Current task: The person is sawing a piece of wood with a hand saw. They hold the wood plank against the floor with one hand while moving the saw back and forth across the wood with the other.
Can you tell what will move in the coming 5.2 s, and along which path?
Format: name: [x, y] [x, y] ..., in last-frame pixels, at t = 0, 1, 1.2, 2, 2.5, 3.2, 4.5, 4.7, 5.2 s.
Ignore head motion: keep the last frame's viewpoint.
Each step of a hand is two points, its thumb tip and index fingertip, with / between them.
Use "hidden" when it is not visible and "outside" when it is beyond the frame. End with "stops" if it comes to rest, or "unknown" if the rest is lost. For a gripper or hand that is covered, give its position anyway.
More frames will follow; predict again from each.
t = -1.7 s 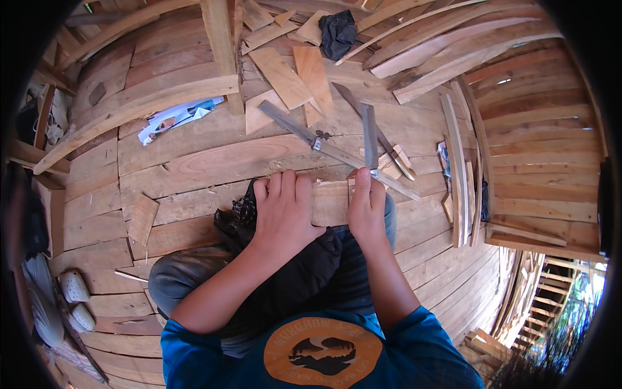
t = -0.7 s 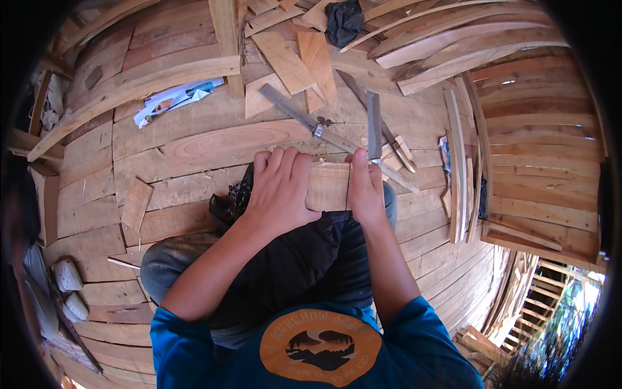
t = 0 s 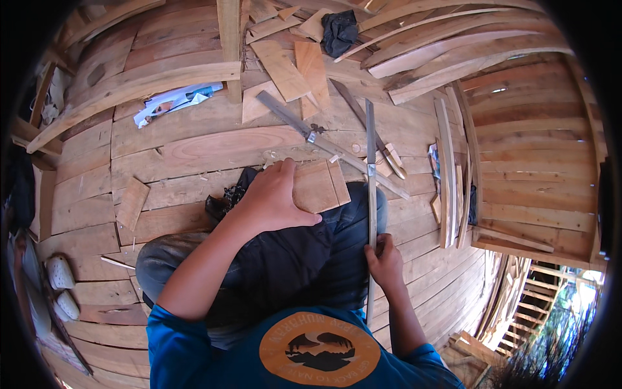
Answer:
small rectangular wooden plank: [309, 189] [359, 208] stops
long-handled hand saw: [371, 171] [406, 228] [386, 235] [389, 236] [391, 232] [398, 254] [388, 228] [394, 251] [389, 235]
left hand: [315, 220]/[293, 170] [362, 234]/[341, 188] [364, 234]/[342, 191] [367, 230]/[348, 192] [364, 233]/[344, 193] [366, 231]/[346, 192] [368, 233]/[345, 197] stops
right hand: [370, 246]/[379, 240] [400, 284]/[403, 278] [402, 288]/[405, 277] [405, 292]/[409, 282] [406, 293]/[410, 285] [409, 307]/[414, 299] [407, 284]/[413, 280] [409, 302]/[414, 299] [407, 290]/[413, 286]

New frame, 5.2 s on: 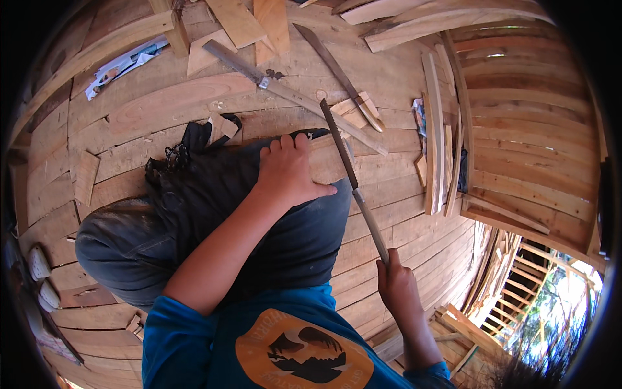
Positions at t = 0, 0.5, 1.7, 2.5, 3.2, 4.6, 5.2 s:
long-handled hand saw: [358, 194] [359, 205] [369, 220] [371, 218] [355, 178] [364, 193] [378, 226]
right hand: [379, 263]/[387, 258] [380, 271]/[387, 266] [391, 284]/[399, 280] [393, 282]/[400, 276] [387, 249]/[395, 244] [388, 267]/[398, 263] [386, 298]/[395, 295]

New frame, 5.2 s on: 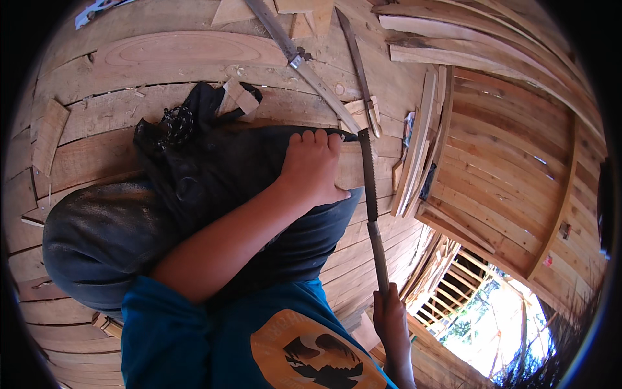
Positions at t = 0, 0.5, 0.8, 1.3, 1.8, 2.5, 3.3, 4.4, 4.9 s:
small rectangular wooden plank: [345, 166] [345, 166] [344, 163] [343, 164] [343, 167] [337, 162] [337, 163] [334, 148] [321, 151]
long-handled hand saw: [373, 229] [367, 209] [372, 238] [370, 247] [369, 199] [364, 197] [367, 232] [356, 190] [346, 192]
left hand: [337, 191]/[328, 150] [336, 188]/[330, 147] [334, 187]/[328, 145] [332, 182]/[330, 138] [328, 187]/[333, 142] [327, 180]/[327, 134] [327, 180]/[324, 134] [333, 175]/[311, 150] [320, 179]/[299, 130]
right hand: [375, 292]/[382, 290] [366, 278]/[373, 275] [369, 301]/[376, 299] [369, 308]/[376, 303] [368, 272]/[376, 270] [367, 271]/[375, 269] [366, 295]/[373, 292] [351, 250]/[356, 252] [353, 252]/[354, 254]

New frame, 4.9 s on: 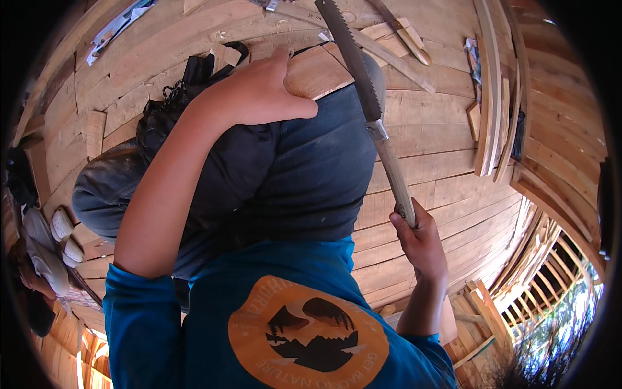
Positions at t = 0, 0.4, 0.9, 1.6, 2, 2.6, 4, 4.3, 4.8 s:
small rectangular wooden plank: [307, 76] [308, 70] [309, 105] [282, 112] [263, 90] [328, 99] [326, 96] [327, 93] [324, 91]
long-handled hand saw: [377, 130] [375, 120] [365, 168] [344, 155] [343, 146] [400, 147] [399, 154] [395, 136] [403, 152]
left hand: [304, 105]/[282, 63] [302, 105]/[291, 67] [294, 146]/[294, 90] [276, 149]/[259, 119] [261, 127]/[234, 68] [322, 136]/[304, 74] [334, 131]/[298, 74] [334, 129]/[300, 74] [331, 124]/[298, 71]
right hand: [393, 214]/[397, 217] [406, 188]/[397, 206] [366, 184]/[370, 198] [331, 156]/[342, 172] [330, 152]/[344, 173] [399, 156]/[392, 172] [396, 174]/[400, 169] [392, 163]/[397, 158] [396, 173]/[401, 170]

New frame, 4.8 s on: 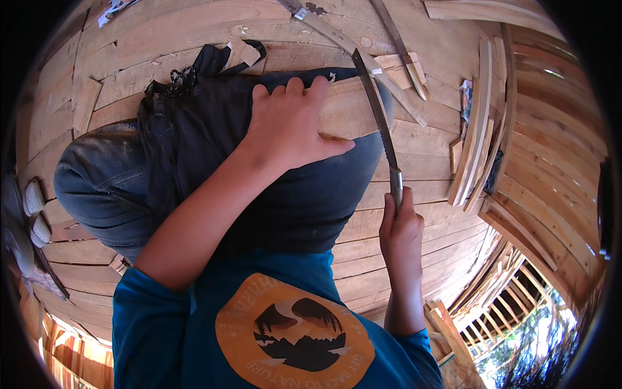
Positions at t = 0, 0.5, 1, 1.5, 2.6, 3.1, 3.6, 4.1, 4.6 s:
long-handled hand saw: [397, 179] [403, 185] [406, 194] [408, 199] [387, 142] [398, 169] [402, 194] [402, 172] [393, 148]
right hand: [388, 197]/[392, 195] [396, 201]/[400, 202] [395, 209]/[401, 208] [399, 213]/[403, 211] [383, 169]/[389, 169] [389, 189]/[395, 189] [391, 208]/[396, 206] [394, 191]/[400, 189] [386, 170]/[391, 171]

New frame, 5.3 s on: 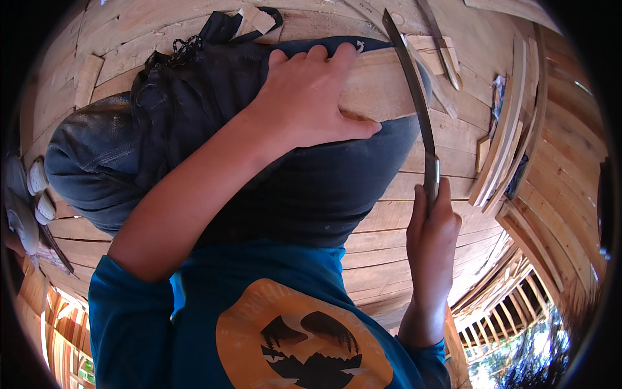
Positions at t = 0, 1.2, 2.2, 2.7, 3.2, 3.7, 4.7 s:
small rectangular wooden plank: [367, 86] [393, 81] [392, 62] [394, 73] [405, 81] [400, 68] [404, 75]
long-handled hand saw: [432, 167] [447, 185] [445, 122] [446, 157] [450, 200] [455, 133] [458, 174]
left hand: [360, 125]/[344, 56] [385, 112]/[379, 46] [387, 101]/[377, 40] [385, 104]/[376, 43] [396, 107]/[387, 44] [394, 103]/[379, 40] [391, 107]/[386, 40]
right hand: [418, 188]/[423, 188] [433, 200]/[437, 199] [435, 156]/[440, 154] [435, 179]/[440, 183] [440, 204]/[443, 204] [444, 157]/[448, 163] [440, 192]/[444, 189]

